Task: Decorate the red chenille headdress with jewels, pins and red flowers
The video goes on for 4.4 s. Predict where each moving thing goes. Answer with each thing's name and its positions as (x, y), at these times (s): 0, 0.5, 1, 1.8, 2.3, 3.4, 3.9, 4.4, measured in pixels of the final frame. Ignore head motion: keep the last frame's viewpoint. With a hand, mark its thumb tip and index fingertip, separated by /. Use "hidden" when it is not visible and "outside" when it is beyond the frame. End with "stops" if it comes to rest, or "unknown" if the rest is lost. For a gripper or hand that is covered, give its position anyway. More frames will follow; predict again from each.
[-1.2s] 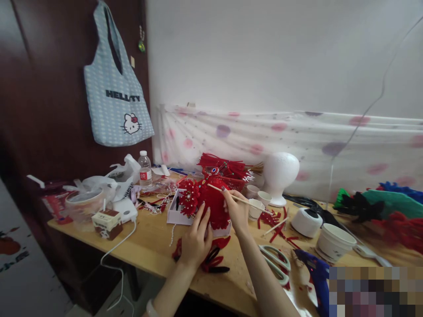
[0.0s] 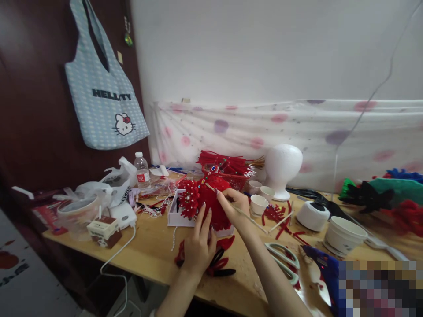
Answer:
thin wooden stick: (237, 208) (236, 209) (237, 202) (238, 202) (239, 195) (239, 202) stops
right hand: (218, 191)/(221, 204) (217, 193)/(219, 202) (221, 188)/(222, 200) (222, 186)/(219, 201) (224, 181)/(221, 200) (219, 191)/(219, 195) (219, 192)/(219, 195) (223, 189)/(225, 202)

